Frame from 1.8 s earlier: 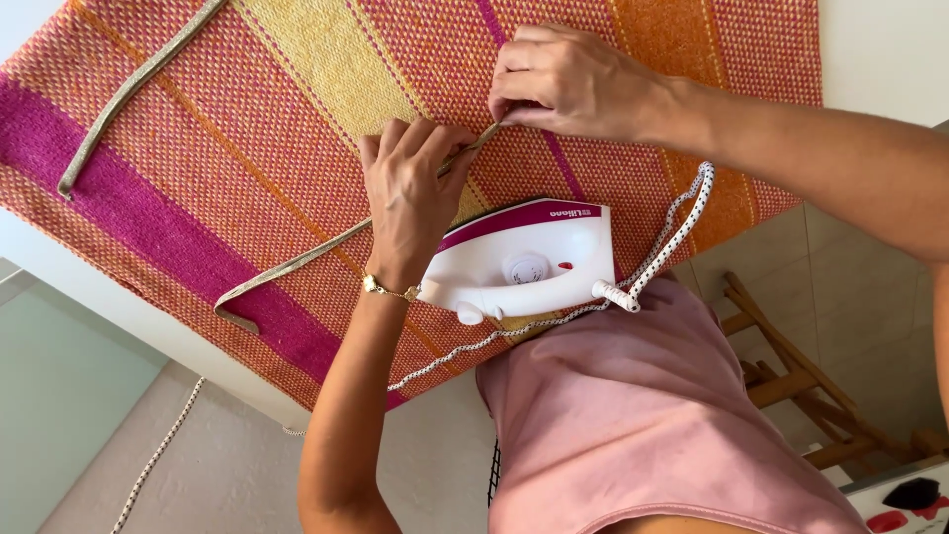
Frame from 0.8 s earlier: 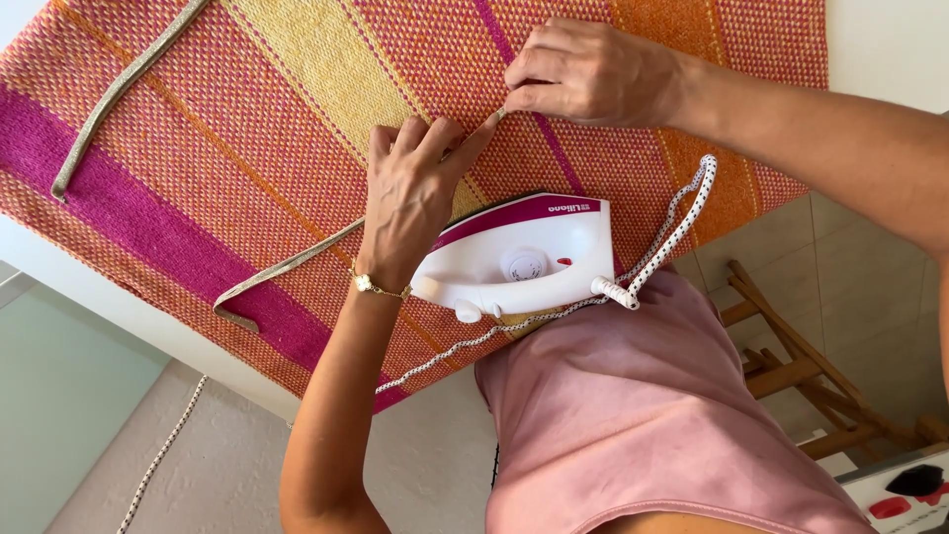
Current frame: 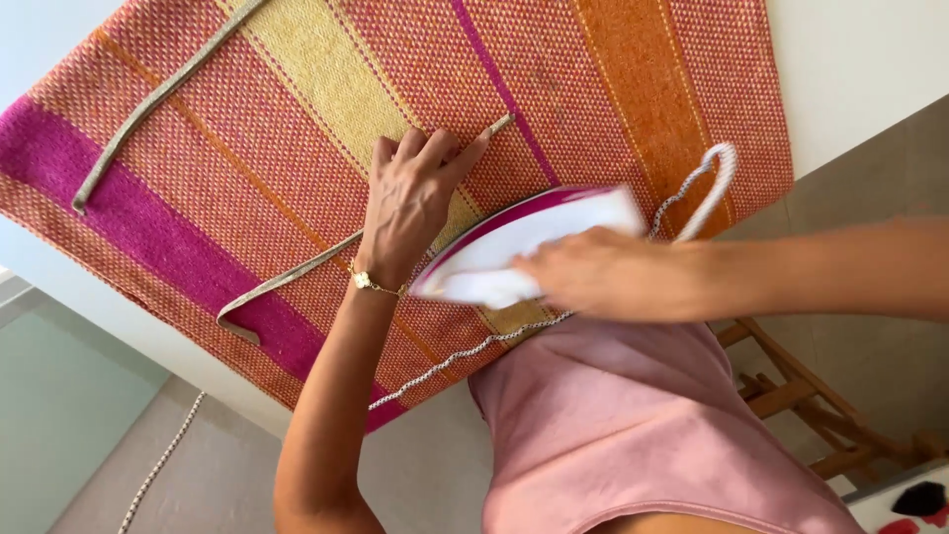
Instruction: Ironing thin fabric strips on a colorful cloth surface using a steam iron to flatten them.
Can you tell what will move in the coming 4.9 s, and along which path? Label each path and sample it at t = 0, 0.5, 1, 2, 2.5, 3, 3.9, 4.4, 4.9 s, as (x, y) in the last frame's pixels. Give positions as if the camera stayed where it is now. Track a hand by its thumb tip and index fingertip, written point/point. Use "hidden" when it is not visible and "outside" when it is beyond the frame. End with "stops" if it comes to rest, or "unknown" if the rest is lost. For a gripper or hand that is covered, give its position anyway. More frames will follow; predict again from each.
white and magenta steam iron: (531, 249) (638, 71) (630, 69) (608, 75) (618, 74) (600, 79) (625, 82) (605, 89) (595, 92)
left hand: (443, 164)/(485, 144) (441, 163)/(481, 138) (447, 161)/(472, 135) (469, 163)/(469, 146) (468, 168)/(469, 144) (461, 173)/(456, 158) (458, 177)/(467, 147) (452, 183)/(461, 153) (456, 181)/(456, 156)
right hand: (547, 301)/(525, 267) (629, 129)/(664, 66) (624, 123)/(662, 71) (603, 129)/(646, 73) (611, 131)/(646, 77) (597, 137)/(639, 80) (618, 146)/(648, 78) (594, 154)/(635, 92) (589, 152)/(635, 93)

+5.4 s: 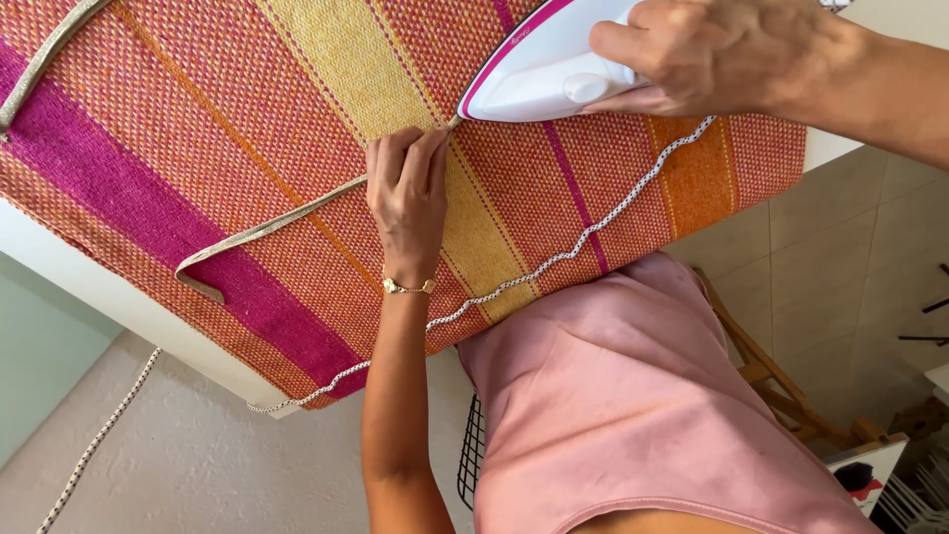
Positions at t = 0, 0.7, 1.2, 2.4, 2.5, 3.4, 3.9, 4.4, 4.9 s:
white and magenta steam iron: (598, 53) (575, 61) (569, 61) (545, 72) (545, 72) (548, 71) (519, 89) (508, 94) (496, 99)
left hand: (445, 139)/(439, 131) (438, 146)/(430, 138) (422, 158)/(419, 148) (371, 182)/(361, 175) (333, 208)/(319, 199) (421, 175)/(397, 147) (421, 186)/(394, 150) (413, 195)/(371, 166) (412, 196)/(370, 167)
right hand: (589, 111)/(630, 52) (563, 116)/(611, 55) (556, 119)/(601, 58) (529, 134)/(579, 68) (528, 134)/(579, 67) (534, 122)/(589, 64) (506, 143)/(558, 83) (493, 153)/(547, 92) (483, 155)/(534, 94)

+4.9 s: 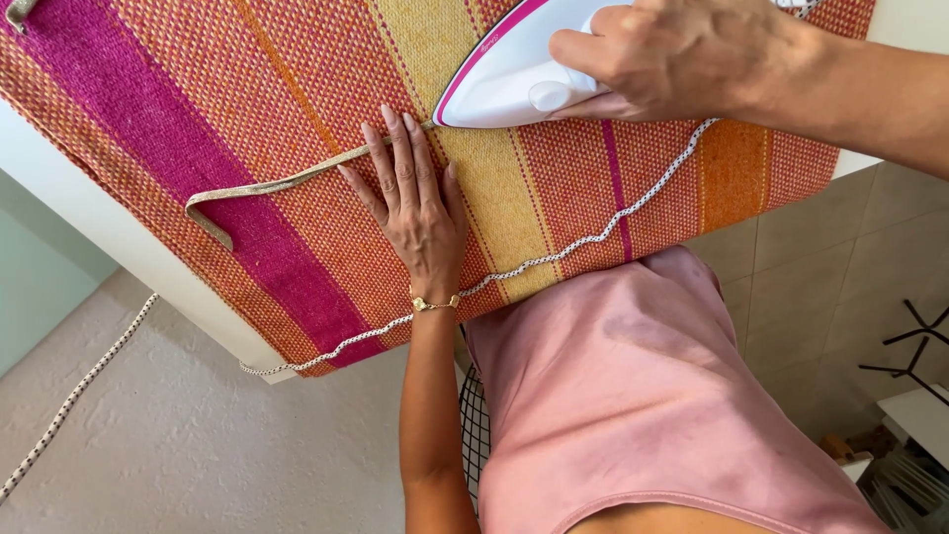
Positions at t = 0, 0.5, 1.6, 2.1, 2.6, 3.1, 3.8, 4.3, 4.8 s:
white and magenta steam iron: (564, 59) (551, 64) (528, 73) (515, 78) (505, 83) (498, 85) (490, 86) (483, 90) (475, 93)
thin beige fabric strip: (350, 156) (347, 157) (339, 159) (339, 158) (335, 160) stops
left hand: (452, 158)/(413, 122) (444, 162)/(395, 129) (432, 168)/(377, 136) (429, 169)/(376, 137) (427, 170)/(372, 139) (414, 177)/(355, 146) (415, 176)/(355, 144) (401, 178)/(339, 150) (400, 178)/(338, 151)
right hand: (540, 118)/(603, 59) (522, 118)/(593, 60) (513, 124)/(567, 68) (497, 129)/(557, 73) (487, 133)/(552, 76) (482, 133)/(542, 81) (478, 139)/(533, 82) (468, 139)/(524, 82) (458, 141)/(518, 83)

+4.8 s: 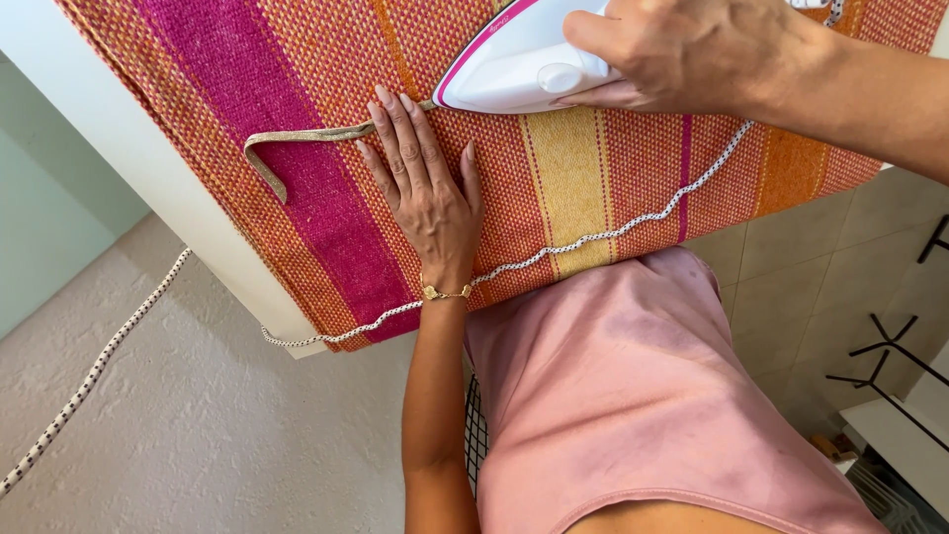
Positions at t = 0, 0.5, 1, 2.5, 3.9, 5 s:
white and magenta steam iron: (574, 47) (562, 52) (552, 57) (551, 56) (533, 65) (718, 20)
thin beige fabric strip: (397, 119) (397, 117) (397, 118) (396, 117) (395, 121) (424, 110)
left hand: (468, 141)/(410, 106) (448, 144)/(379, 118) (444, 148)/(379, 122) (445, 148)/(382, 121) (444, 150)/(381, 124) (440, 147)/(405, 105)
right hand: (547, 99)/(621, 39) (538, 102)/(609, 42) (521, 102)/(603, 45) (523, 102)/(600, 47) (495, 117)/(578, 58) (688, 48)/(760, 10)

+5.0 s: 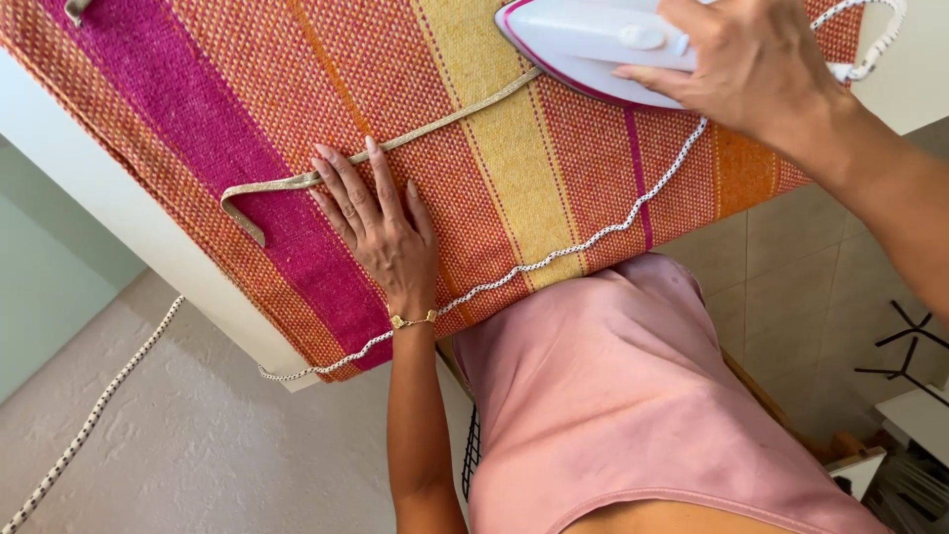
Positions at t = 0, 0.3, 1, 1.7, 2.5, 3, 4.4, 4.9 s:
white and magenta steam iron: (645, 40) (704, 75) (656, 147) (656, 147) (656, 147) (656, 147) (623, 17) (597, 23)
thin beige fabric strip: (385, 147) (390, 143) (394, 139) (480, 92) (540, 45) (538, 50) (521, 55) (520, 61)
left hand: (404, 179)/(366, 145) (403, 177)/(362, 144) (327, 185)/(273, 158) (402, 141)/(380, 115) (454, 106)/(450, 90) (449, 111)/(459, 88) (441, 129)/(450, 100) (429, 134)/(434, 109)
right hand: (621, 68)/(681, 28) (690, 100)/(730, 51) (575, 57)/(577, 11) outside (492, 81)/(492, 64) (480, 88)/(477, 69) (608, 87)/(645, 36) (582, 98)/(614, 37)

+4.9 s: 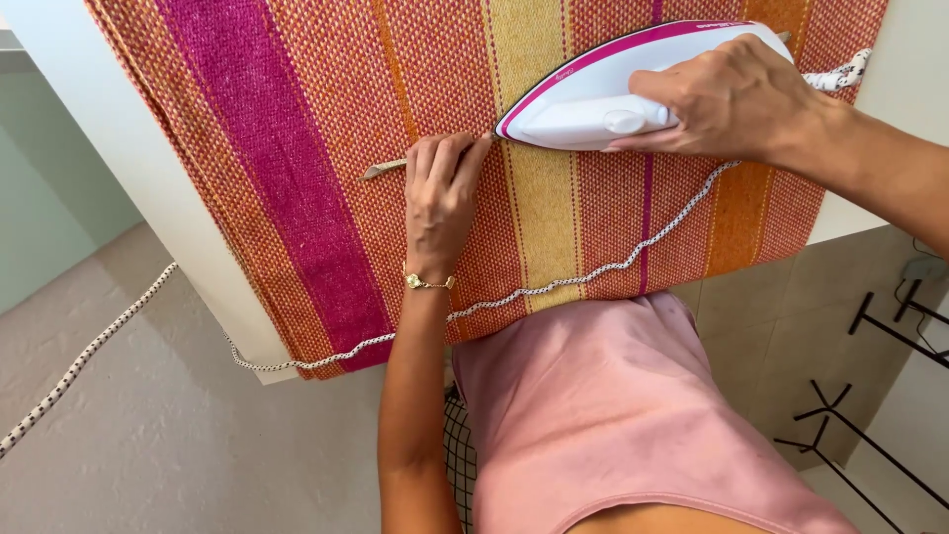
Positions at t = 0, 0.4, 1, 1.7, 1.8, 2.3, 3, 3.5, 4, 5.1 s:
white and magenta steam iron: (644, 89) (639, 89) (634, 89) (611, 100) (610, 99) (593, 103) (577, 104) (569, 104) (557, 105) (539, 109)
left hand: (472, 154)/(484, 132) (462, 152)/(465, 136) (446, 155)/(464, 135) (444, 161)/(440, 146) (440, 163)/(437, 151) (426, 167)/(439, 148) (410, 177)/(417, 159) (406, 178)/(405, 159) (401, 184)/(403, 167) (391, 192)/(390, 176)
right hand: (620, 150)/(658, 104) (611, 152)/(658, 101) (604, 153)/(654, 103) (579, 163)/(635, 115) (579, 163)/(632, 114) (558, 163)/(620, 119) (545, 156)/(601, 119) (539, 158)/(590, 119) (525, 157)/(578, 121) (510, 168)/(555, 122)

